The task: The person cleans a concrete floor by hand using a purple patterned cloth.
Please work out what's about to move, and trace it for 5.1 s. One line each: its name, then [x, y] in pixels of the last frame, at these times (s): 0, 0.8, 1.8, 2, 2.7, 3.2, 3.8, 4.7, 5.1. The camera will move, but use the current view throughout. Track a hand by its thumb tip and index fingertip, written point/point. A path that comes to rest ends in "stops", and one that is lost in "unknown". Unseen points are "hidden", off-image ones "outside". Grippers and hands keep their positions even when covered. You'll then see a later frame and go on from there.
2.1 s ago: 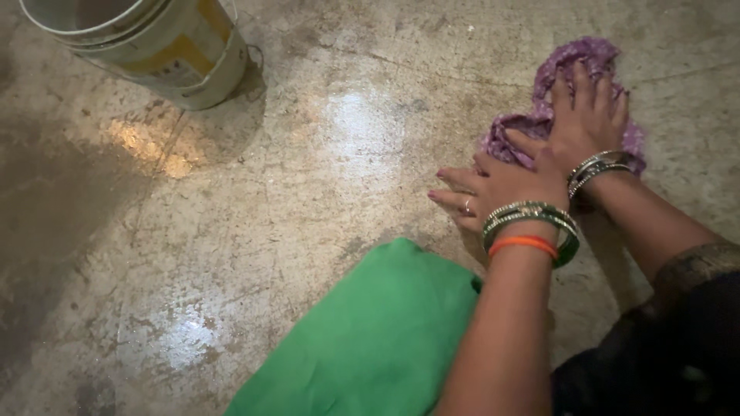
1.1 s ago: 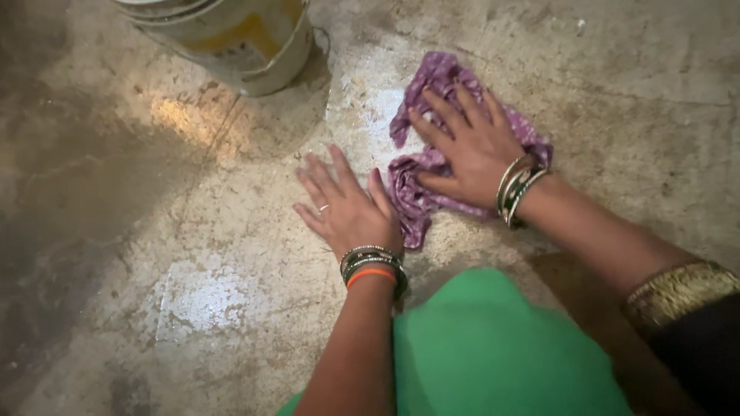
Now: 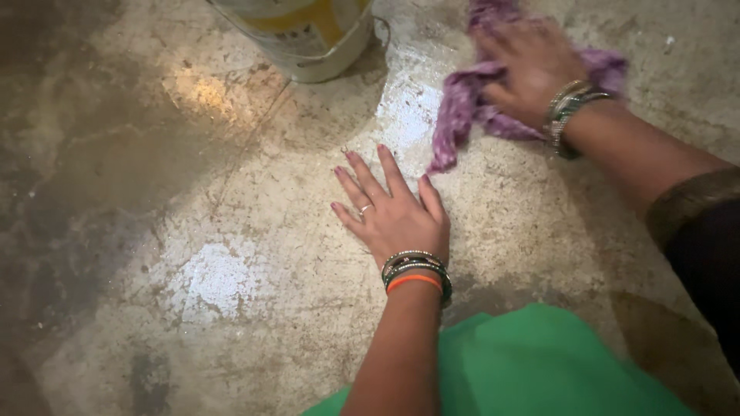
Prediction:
purple patterned cloth: [515, 81] [489, 164] [438, 95] [448, 78] [613, 43] [665, 163] [643, 103] [617, 157] [573, 102]
left hand: [422, 180]/[377, 145] [410, 176]/[370, 142] [416, 173]/[356, 144] [415, 171]/[356, 144] [434, 162]/[376, 134] [454, 161]/[396, 133] [467, 168]/[411, 139] stops
right hand: [482, 94]/[476, 39] [440, 180]/[454, 131] [371, 112]/[362, 73] [394, 100]/[370, 67] [562, 21]/outside [595, 143]/[657, 90] [564, 65]/[605, 12] [554, 160]/[582, 106] [511, 82]/[510, 38]

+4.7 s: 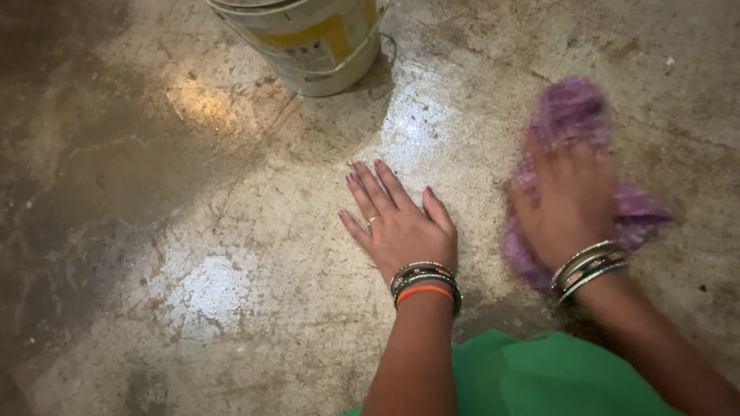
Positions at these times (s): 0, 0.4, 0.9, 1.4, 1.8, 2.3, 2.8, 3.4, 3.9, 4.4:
purple patterned cloth: [572, 185] [531, 132] [498, 178] [490, 182] [588, 144] [496, 161] [644, 160] [588, 135] [594, 168] [501, 154]
left hand: [425, 191]/[373, 161] [426, 190]/[374, 160] [413, 188]/[381, 155] [413, 186]/[384, 150] [417, 185]/[387, 151] [415, 190]/[387, 154] [413, 189]/[385, 152] [416, 192]/[388, 155] [410, 187]/[380, 150] [403, 187]/[373, 150]
right hand: [515, 186]/[541, 136] [474, 112]/[473, 70] [444, 211]/[419, 172] [446, 196]/[432, 149] [529, 134]/[534, 86] [441, 170]/[422, 128] [615, 135]/[656, 99] [511, 137]/[540, 86] [520, 174]/[533, 118] [446, 177]/[448, 122]

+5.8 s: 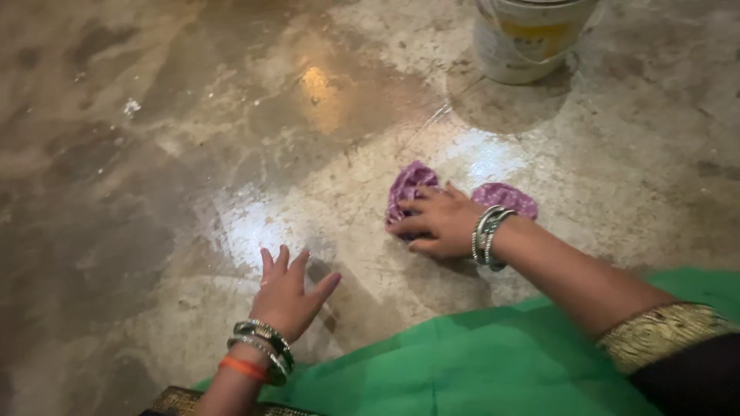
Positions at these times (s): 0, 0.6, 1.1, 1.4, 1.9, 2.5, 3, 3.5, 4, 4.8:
purple patterned cloth: [451, 202] [400, 213] [444, 143] [352, 224] [398, 189] [371, 206] [383, 222] [415, 201] [392, 220] [443, 198]
left hand: [339, 276]/[306, 246] [385, 284]/[366, 217] [400, 289]/[372, 229] [370, 287]/[349, 221] [376, 263]/[360, 205] [360, 238]/[341, 195] [392, 286]/[376, 245] [396, 263]/[388, 225] [356, 271]/[352, 231] [396, 273]/[388, 234]
right hand: [415, 248]/[393, 217] [403, 261]/[378, 241] [455, 184]/[431, 162] [389, 276]/[361, 264] [425, 236]/[393, 207] [398, 255]/[370, 238] [413, 263]/[401, 244] [432, 220]/[432, 210] [416, 276]/[406, 228] [469, 245]/[453, 201]

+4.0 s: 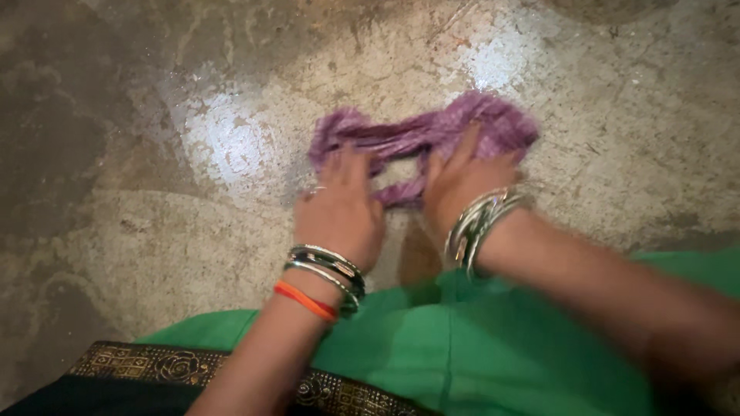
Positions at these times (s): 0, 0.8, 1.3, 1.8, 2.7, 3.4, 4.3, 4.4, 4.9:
purple patterned cloth: [425, 139] [500, 112] [408, 170] [462, 111] [498, 126] [406, 143] [356, 155] [340, 149] [342, 140]
left hand: [373, 205]/[369, 151] [429, 212]/[421, 158] [371, 164]/[340, 113] [420, 199]/[407, 136] [421, 199]/[414, 138] [352, 192]/[340, 157] [329, 190]/[302, 193] [304, 179]/[288, 184] [359, 178]/[331, 200]
right hand: [449, 215]/[439, 151] [520, 178]/[502, 117] [422, 250]/[407, 195] [465, 175]/[449, 123] [486, 201]/[480, 147] [429, 193]/[415, 175] [422, 213]/[371, 179] [408, 203]/[360, 190] [425, 179]/[400, 151]

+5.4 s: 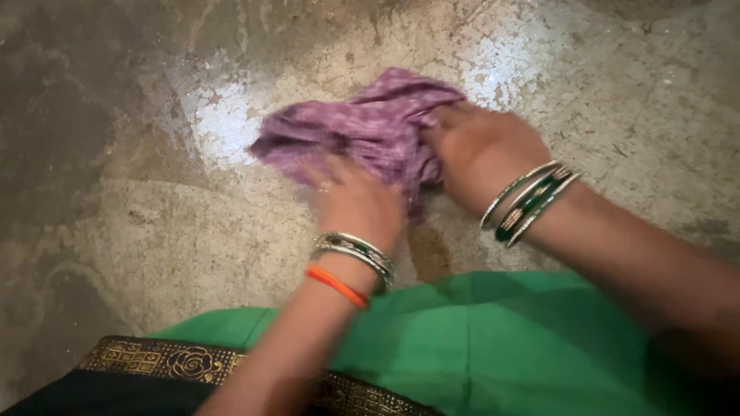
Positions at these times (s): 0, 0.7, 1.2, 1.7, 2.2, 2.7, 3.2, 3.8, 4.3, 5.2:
purple patterned cloth: [364, 133] [403, 106] [501, 96] [439, 112] [465, 128] [475, 99] [476, 102] [477, 109] [390, 127] [363, 128]
left hand: [392, 191]/[346, 159] [385, 163]/[360, 130] [468, 200]/[474, 144] [405, 166]/[410, 123] [430, 184]/[434, 144] [415, 188]/[439, 143] [416, 189]/[442, 143] [423, 195]/[446, 146] [377, 147]/[354, 109] [361, 157]/[322, 107]
right hand: [453, 153]/[439, 133] [482, 118]/[474, 80] [571, 96]/[585, 60] [486, 112]/[519, 111] [464, 212]/[466, 173] [512, 125]/[531, 120] [522, 155]/[529, 137] [504, 176]/[519, 148] [440, 167]/[430, 138] [428, 194]/[394, 162]

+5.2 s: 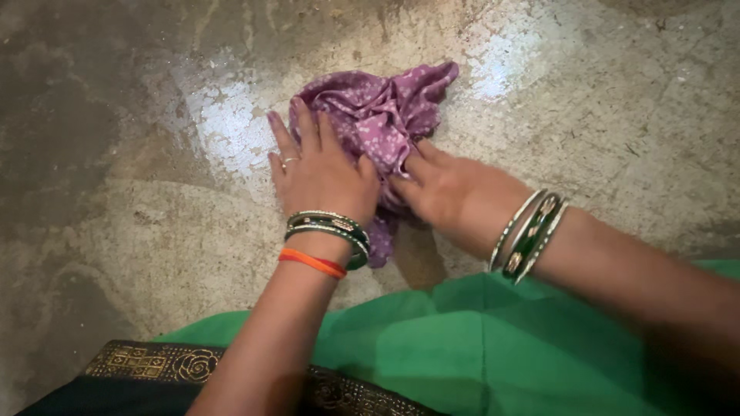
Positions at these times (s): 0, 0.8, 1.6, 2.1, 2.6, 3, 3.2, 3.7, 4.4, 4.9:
purple patterned cloth: [372, 129] [388, 135] [492, 135] [473, 131] [445, 100] [511, 103] [513, 113] [471, 90] [479, 94] [472, 104]
left hand: [370, 158]/[331, 109] [438, 208]/[440, 182] [444, 202]/[452, 151] [441, 193]/[448, 148] [435, 201]/[444, 148] [473, 237]/[498, 195] [485, 248]/[512, 208] [400, 183]/[411, 129] stops
right hand: [438, 195]/[403, 163] [442, 163]/[398, 143] [498, 199]/[511, 201] [499, 150]/[530, 134] [476, 138]/[445, 92] [533, 159]/[555, 155] [530, 140]/[544, 121] [491, 160]/[494, 124] [527, 133]/[506, 82] [488, 168]/[485, 123]

